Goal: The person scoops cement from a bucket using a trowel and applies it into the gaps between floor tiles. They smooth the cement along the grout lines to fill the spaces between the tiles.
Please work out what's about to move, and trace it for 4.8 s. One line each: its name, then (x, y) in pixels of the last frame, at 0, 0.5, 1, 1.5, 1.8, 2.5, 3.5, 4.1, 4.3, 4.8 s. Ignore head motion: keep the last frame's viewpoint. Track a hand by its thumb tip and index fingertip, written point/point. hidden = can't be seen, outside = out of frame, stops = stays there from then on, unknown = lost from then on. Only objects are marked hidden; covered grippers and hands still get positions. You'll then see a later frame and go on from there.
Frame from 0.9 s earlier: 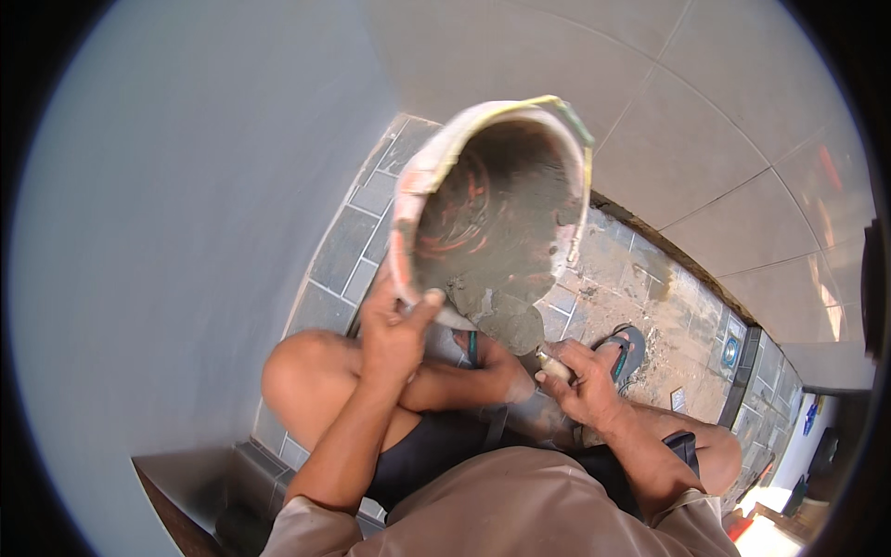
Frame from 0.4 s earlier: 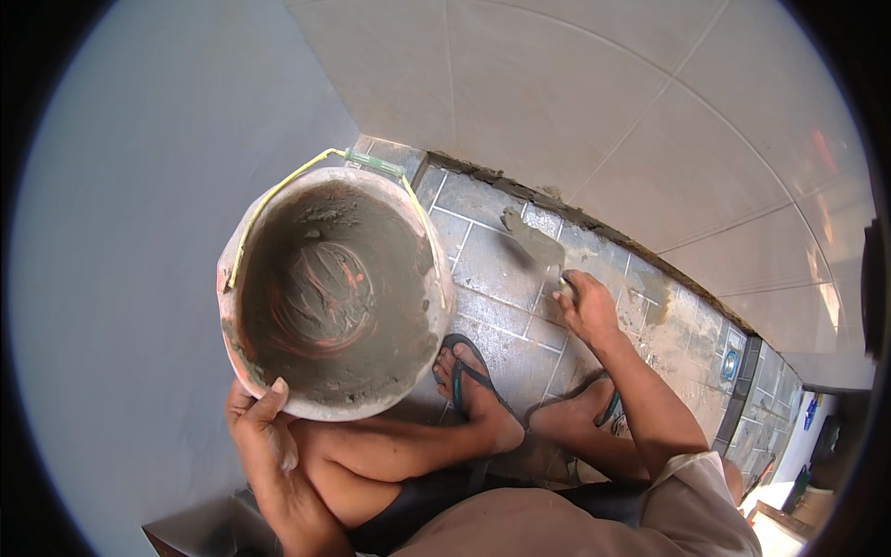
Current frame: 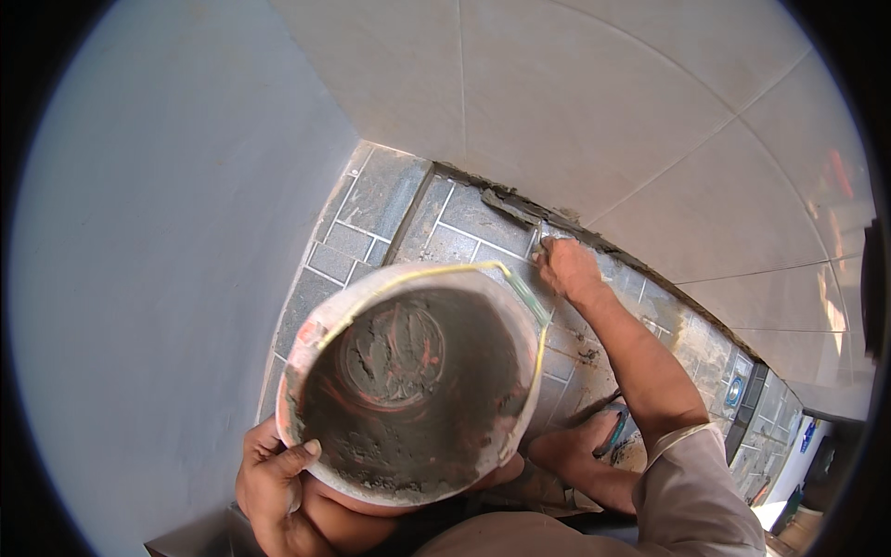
cement bucket with yellow handle: (411, 379) (429, 403) (424, 406) (428, 407) (428, 409) (436, 409) (434, 404) (438, 407) stops
pointed trowel with wooden handle: (521, 217) (524, 203) (518, 214) (500, 205) (500, 190) (488, 212) (470, 208) (495, 221) (516, 231) (567, 256)
left hand: (315, 449)/(314, 420) (346, 462)/(350, 425) (357, 460)/(359, 424) (359, 462)/(365, 414) (360, 464)/(365, 417) (361, 460)/(366, 416) (362, 459)/(365, 425) stops
right hand: (542, 260)/(549, 256) (545, 239)/(555, 235) (540, 259)/(546, 247) (527, 249)/(532, 236) (528, 213)/(534, 207) (496, 242)/(503, 248) (476, 236)/(474, 243) (503, 253)/(498, 256) (521, 264)/(516, 266) (575, 289)/(567, 294)

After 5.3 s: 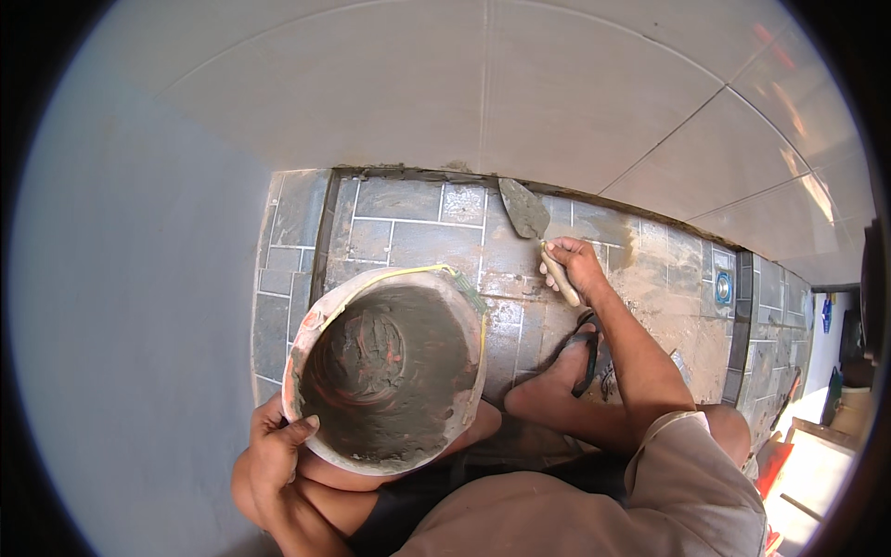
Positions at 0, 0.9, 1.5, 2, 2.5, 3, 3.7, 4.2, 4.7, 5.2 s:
pointed trowel with wooden handle: (529, 219) (601, 228) (399, 205) (377, 197) (380, 200) (392, 201) (408, 203) (434, 206) (467, 210) (509, 219)
right hand: (548, 245)/(543, 253) (612, 265)/(611, 266) (413, 234)/(417, 239) (389, 221)/(390, 228) (390, 224)/(390, 230) (402, 226)/(402, 233) (416, 232)/(417, 235) (443, 237)/(441, 240) (478, 240)/(473, 244) (524, 248)/(517, 253)

